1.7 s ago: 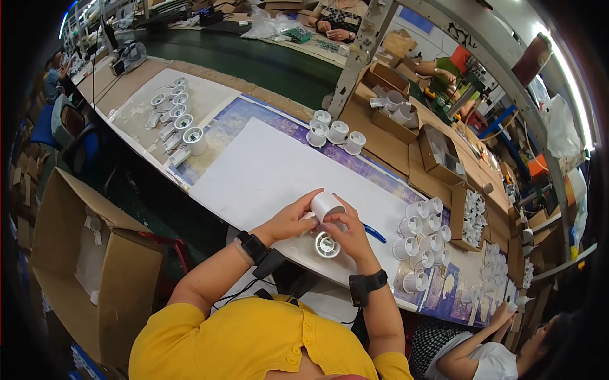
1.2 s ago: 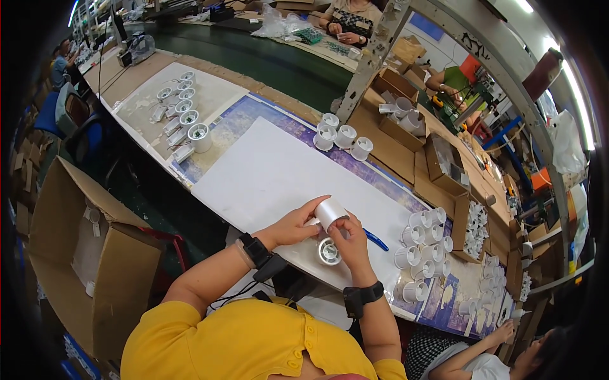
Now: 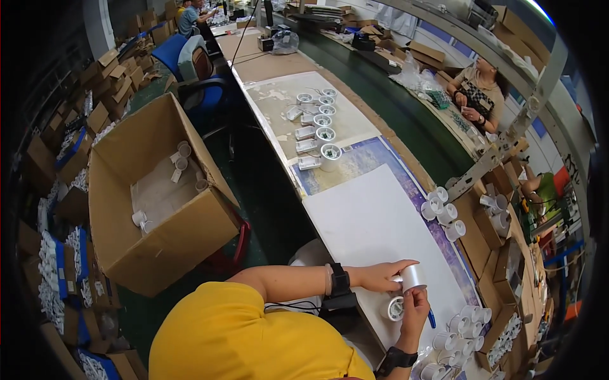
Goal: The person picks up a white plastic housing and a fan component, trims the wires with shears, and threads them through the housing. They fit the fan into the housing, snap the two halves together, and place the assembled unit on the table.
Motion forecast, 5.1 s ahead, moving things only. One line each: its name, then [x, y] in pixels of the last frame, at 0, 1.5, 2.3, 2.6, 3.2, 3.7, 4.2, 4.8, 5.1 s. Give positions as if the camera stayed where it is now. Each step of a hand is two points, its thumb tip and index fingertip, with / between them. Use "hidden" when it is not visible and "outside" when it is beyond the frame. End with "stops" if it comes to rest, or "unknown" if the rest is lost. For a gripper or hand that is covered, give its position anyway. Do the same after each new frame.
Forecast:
white plastic fan housing: [412, 277] [409, 275] [408, 277] [409, 263] [410, 270] [409, 265] [410, 264] [405, 276] [404, 279]
round white wired fan component: [397, 309] [399, 301] [398, 306] [404, 294] [407, 302] [409, 299] [419, 297] [432, 294] [427, 289]
left hand: [399, 289]/[417, 264] [395, 286]/[412, 263] [394, 288]/[409, 264] [396, 276]/[408, 255] [397, 279]/[410, 260] [396, 273]/[407, 254] [397, 275]/[407, 259] [401, 284]/[406, 270] [393, 285]/[400, 269]
right hand: [407, 292]/[405, 295] [398, 297]/[404, 290] [392, 302]/[405, 291] [384, 299]/[412, 283] [389, 305]/[410, 288] [392, 301]/[417, 287] [406, 312]/[420, 289] [415, 300]/[428, 275] [412, 296]/[422, 269]

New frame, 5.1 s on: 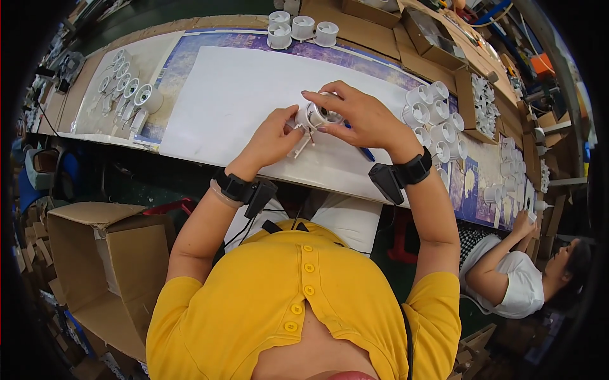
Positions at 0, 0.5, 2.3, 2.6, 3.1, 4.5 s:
white plastic fan housing: [305, 119] [309, 114] [314, 135] [310, 136] [304, 137] [305, 126]
round white wired fan component: [324, 112] [320, 108] [325, 121] [319, 118] hidden [308, 112]
left hand: [303, 132]/[298, 113] [306, 129]/[298, 125] [281, 114]/[292, 110] [300, 112]/[321, 115] [295, 110]/[314, 115] [293, 107]/[302, 102]
right hand: [326, 127]/[307, 96] [318, 119]/[303, 92] [333, 144]/[301, 115] [319, 135]/[300, 111] [314, 116]/[294, 107] [338, 117]/[331, 114]

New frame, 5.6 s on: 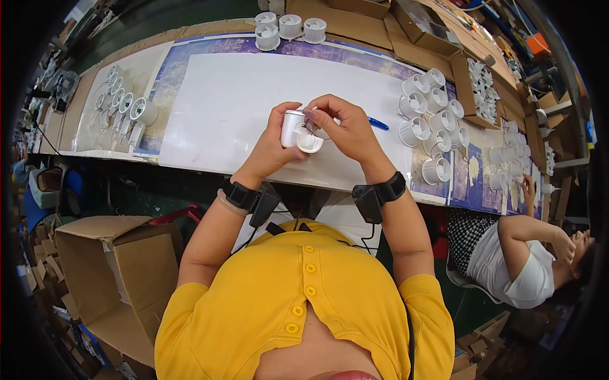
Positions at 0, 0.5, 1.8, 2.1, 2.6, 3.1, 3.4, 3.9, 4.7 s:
white plastic fan housing: [296, 130] [305, 135] [304, 140] [303, 138] [302, 135] [302, 138] [302, 143] stops
left hand: [311, 148]/[300, 106] [315, 157]/[295, 96] [317, 161]/[291, 97] [319, 159]/[295, 98] [318, 155]/[301, 102] [315, 155]/[301, 114] [316, 154]/[305, 122] unknown
right hand: [311, 116]/[306, 112] [326, 96]/[299, 107] [301, 112]/[290, 117] [302, 111]/[289, 117] [312, 126]/[303, 119] [312, 114]/[308, 114] [310, 114]/[305, 109] [323, 130]/[315, 124] [311, 114]/[303, 108]

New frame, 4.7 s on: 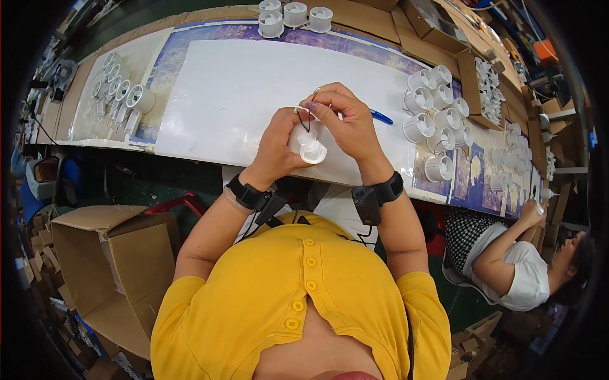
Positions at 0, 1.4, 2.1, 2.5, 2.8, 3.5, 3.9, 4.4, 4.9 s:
white plastic fan housing: [304, 141] [299, 126] [309, 122] [314, 120] [314, 116] [302, 106] [310, 108] [299, 111] [298, 106]
left hand: [319, 152]/[308, 119] [318, 138]/[299, 100] [294, 110]/[306, 96] [296, 104]/[309, 93] [295, 101]/[307, 92] [305, 125]/[292, 86] [314, 128]/[301, 84] [287, 112]/[288, 86] [283, 98]/[290, 85]
right hand: [314, 106]/[306, 99] [320, 112]/[313, 103] [328, 104]/[320, 98] [335, 101]/[322, 98] [334, 97]/[319, 98] [373, 88]/[353, 77] [332, 97]/[324, 79] [336, 93]/[312, 85] [323, 88]/[302, 82]

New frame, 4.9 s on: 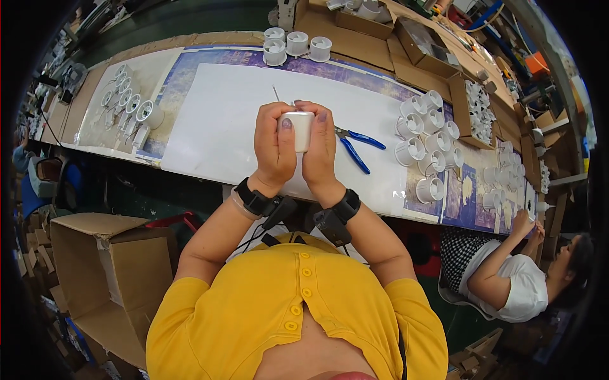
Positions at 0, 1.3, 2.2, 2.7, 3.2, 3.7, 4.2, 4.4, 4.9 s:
white plastic fan housing: [298, 131] [303, 130] [331, 134] [290, 143] [175, 115] [167, 117] stops
round white wired fan component: hidden hidden [339, 121] [283, 137] [172, 110] [163, 112] stops
left hand: [285, 123]/[291, 111] [310, 126]/[301, 106] [311, 184]/[295, 104] [286, 164]/[281, 124] [178, 132]/[165, 115] [150, 159]/[125, 144] [58, 257]/[60, 252] [98, 255]/[101, 255] [138, 228]/[132, 222]
right hand: [321, 115]/[302, 109] [321, 124]/[315, 110] [332, 128]/[332, 105] [290, 156]/[294, 127] [309, 163]/[306, 152] [324, 173]/[316, 165] [327, 163]/[321, 159] [331, 156]/[327, 152] [333, 158]/[329, 154]

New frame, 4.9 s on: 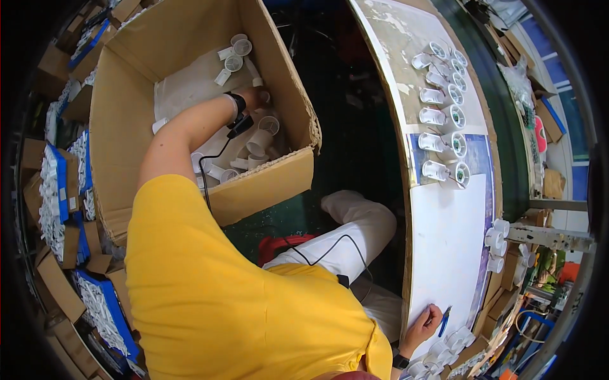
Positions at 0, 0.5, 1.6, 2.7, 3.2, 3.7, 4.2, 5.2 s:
white plastic fan housing: hidden hidden [208, 1] [460, 303] [429, 320] [452, 308] [451, 305] [448, 295]
white plastic fan housing: hidden hidden outside [472, 267] [465, 267] stops
blue-handled shears: [444, 320] [444, 320] [444, 320] [450, 325] [456, 339] [463, 356] [463, 356] [461, 363]
left hand: [270, 108]/[270, 92] [258, 118]/[263, 110] outside [466, 298]/[471, 293] [448, 304]/[443, 316] [459, 282]/[454, 276] [460, 295]/[456, 298] [455, 286]/[453, 288]
right hand: [429, 312]/[431, 307] [427, 313]/[429, 309] [423, 308]/[425, 305] [438, 327]/[449, 325] [439, 329]/[457, 326] [434, 321]/[448, 321] [428, 323]/[451, 326] [448, 357]/[447, 332]

